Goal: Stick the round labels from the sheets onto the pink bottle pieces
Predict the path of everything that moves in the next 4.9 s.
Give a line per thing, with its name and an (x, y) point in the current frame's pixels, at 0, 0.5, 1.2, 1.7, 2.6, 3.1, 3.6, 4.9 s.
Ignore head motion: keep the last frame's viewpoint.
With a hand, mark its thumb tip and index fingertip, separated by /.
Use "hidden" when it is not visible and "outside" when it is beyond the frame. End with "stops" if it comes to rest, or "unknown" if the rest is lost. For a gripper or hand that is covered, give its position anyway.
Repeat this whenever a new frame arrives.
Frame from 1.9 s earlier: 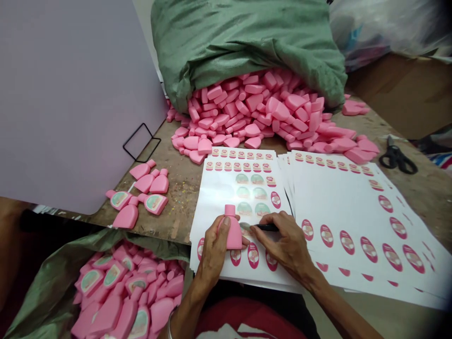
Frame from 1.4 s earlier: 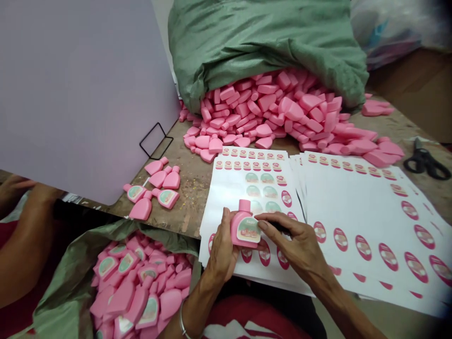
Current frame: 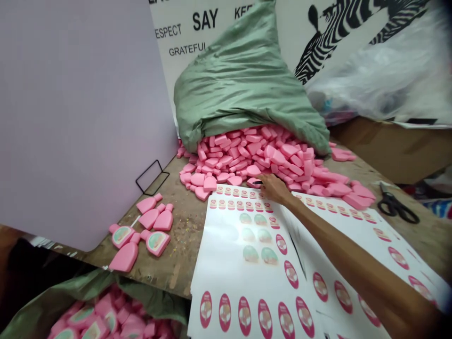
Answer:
small black blade tool: (258, 183) (263, 178) (273, 267) (268, 253) (284, 257) (272, 271) (266, 264) (269, 271)
pink bottle piece: (254, 183) (257, 178) (227, 278) (240, 264) (237, 262) (237, 263) (238, 264) (249, 277)
round green label: (250, 253) (250, 253) (250, 253) (250, 253) (259, 254) (243, 270) (241, 266) (250, 283)
right hand: (262, 187)/(256, 179) (262, 185)/(258, 173) (268, 267)/(268, 265) (264, 250)/(264, 253) (267, 251)/(272, 255) (251, 265)/(247, 261) (250, 261)/(250, 253) (256, 269)/(257, 277)

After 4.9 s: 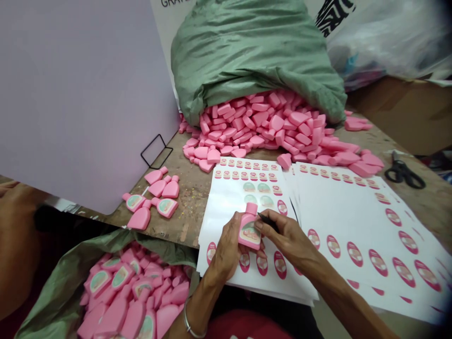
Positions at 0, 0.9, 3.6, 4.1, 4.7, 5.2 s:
small black blade tool: (268, 222) (269, 226) (286, 224) (280, 198) (319, 221) (290, 210)
pink bottle piece: (213, 155) (213, 155) (213, 155) (213, 155) (216, 157) (255, 221)
left hand: (237, 217)/(253, 219) (230, 211)/(255, 218) (118, 297)/(120, 292) (196, 173)/(195, 177) (229, 157)/(221, 156) (270, 214)/(267, 216)
right hand: (257, 221)/(257, 228) (253, 226)/(257, 230) (280, 236)/(280, 228) (270, 197)/(273, 203) (308, 216)/(308, 215) (284, 208)/(284, 208)

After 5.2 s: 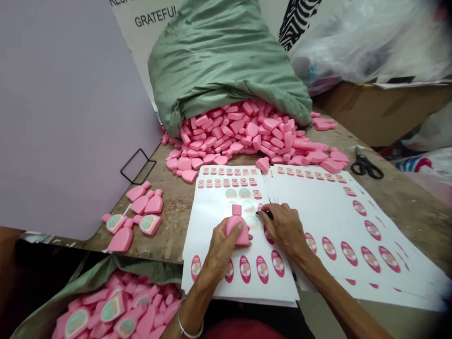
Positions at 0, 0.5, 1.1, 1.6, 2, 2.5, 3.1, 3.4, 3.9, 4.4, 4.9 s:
small black blade tool: (267, 214) (267, 217) (264, 217) (264, 217) (279, 215) (268, 227) (265, 226) (264, 226) (265, 217) (275, 175) (266, 169)
pink bottle piece: (237, 228) (242, 228) (241, 227) (242, 227) (239, 225) (241, 227) (240, 226) (238, 227) (241, 231) (192, 247) (173, 243)
round green label: (251, 222) (251, 222) (251, 222) (253, 220) (260, 216) (245, 230) (244, 230) (244, 231) (244, 233) (193, 250) hidden
left hand: (244, 221)/(245, 223) (247, 219)/(248, 221) (248, 220)/(248, 221) (247, 219)/(249, 221) (242, 217)/(246, 218) (226, 214)/(246, 217) (225, 214)/(247, 217) (241, 223)/(247, 219) (252, 239)/(250, 229) (188, 234)/(204, 246) (162, 214)/(155, 206)
right hand: (261, 213)/(262, 212) (261, 215)/(262, 218) (260, 216)/(262, 217) (258, 217)/(261, 216) (264, 211)/(270, 216) (252, 225)/(250, 223) (248, 222)/(249, 222) (249, 223)/(249, 223) (246, 228)/(254, 206) (262, 175)/(268, 175) (252, 171)/(255, 168)

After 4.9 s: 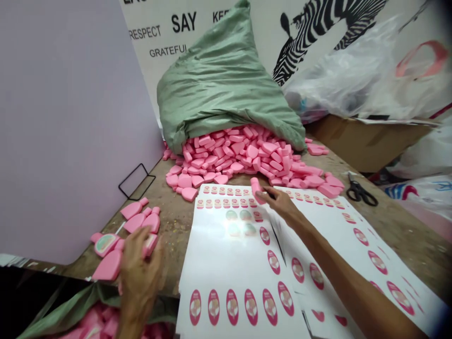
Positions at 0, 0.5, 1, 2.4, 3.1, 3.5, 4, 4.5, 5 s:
small black blade tool: (268, 193) (256, 275) (265, 223) (271, 235) (267, 234) (269, 225) (244, 189) (256, 193) (269, 197)
pink bottle piece: (169, 273) (149, 268) stops
pink bottle piece: (258, 191) (243, 260) (242, 238) (244, 237) (244, 237) (244, 237) (181, 239) hidden hidden
pink bottle piece: hidden hidden hidden hidden hidden hidden (236, 167) (235, 167) (248, 209)
round green label: (249, 230) (249, 230) (249, 230) (246, 238) (244, 239) (245, 239) (184, 242) hidden hidden
left hand: (163, 238)/(156, 228) (241, 252)/(250, 258) (252, 229)/(248, 232) (227, 221)/(250, 228) (235, 223)/(251, 228) (257, 244)/(254, 233) (184, 233)/(186, 235) (172, 221)/(169, 208) (230, 221)/(226, 211)
right hand: (256, 194)/(257, 191) (245, 286)/(239, 270) (262, 223)/(261, 222) (255, 233)/(251, 230) (254, 234)/(250, 231) (250, 235)/(257, 216) (238, 191)/(238, 187) (233, 180)/(231, 173) (265, 197)/(261, 196)

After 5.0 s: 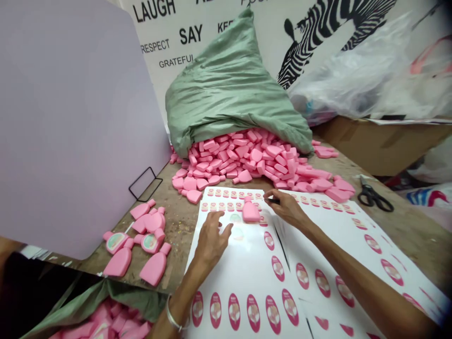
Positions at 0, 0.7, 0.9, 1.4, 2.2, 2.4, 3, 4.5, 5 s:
small black blade tool: (273, 200) (268, 228) (255, 233) (255, 235) (261, 239) (256, 241) (254, 242) (236, 247) (170, 222)
pink bottle piece: (250, 211) (225, 215) (230, 240) (230, 240) (225, 239) (230, 240) (229, 241) hidden hidden
pink bottle piece: hidden hidden hidden hidden hidden hidden hidden (212, 236) (130, 200)
left hand: (232, 223)/(229, 213) (223, 210)/(233, 211) (235, 232)/(237, 234) (233, 230)/(236, 231) (213, 226)/(232, 230) (217, 227)/(236, 229) (232, 237)/(236, 231) (216, 231)/(221, 229) (123, 194)/(130, 197)
right hand: (268, 200)/(265, 199) (264, 225)/(263, 229) (252, 231)/(253, 233) (249, 235)/(253, 237) (247, 235)/(246, 230) (242, 239)/(239, 236) (241, 239)/(240, 233) (223, 255)/(221, 249) (168, 223)/(167, 216)

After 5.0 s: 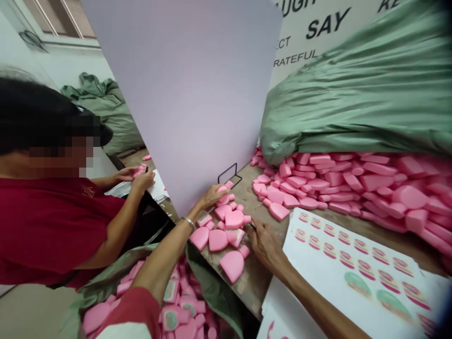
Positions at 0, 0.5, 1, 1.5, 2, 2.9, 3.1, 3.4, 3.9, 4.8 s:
small black blade tool: (253, 226) (200, 286) outside (449, 329) (394, 292) (395, 291) (395, 294) outside outside (451, 336)
pink bottle piece: (225, 188) (174, 252) (211, 305) (359, 296) (358, 279) (358, 280) (357, 278) (351, 273) (381, 296) (389, 300)
bunch of labelled pink bottle pieces: (220, 224) (182, 291) hidden hidden hidden hidden hidden hidden hidden hidden
round green label: (393, 304) (393, 304) (393, 304) (393, 304) hidden hidden (366, 280) (394, 279) (375, 297) (374, 299)
left hand: (224, 181)/(224, 185) (175, 248)/(170, 253) (220, 300)/(225, 295) (381, 296)/(368, 296) (380, 279)/(360, 277) (386, 280)/(362, 276) (379, 276)/(362, 275) (367, 268)/(355, 271) (356, 262)/(388, 286) (379, 277)/(403, 295)
right hand: (252, 226)/(249, 217) (202, 294)/(196, 265) outside outside/(442, 330) (396, 289)/(391, 291) (388, 287)/(389, 293) (380, 285)/(390, 292) (435, 293)/(432, 301) (422, 311)/(399, 298) (415, 311)/(396, 300)

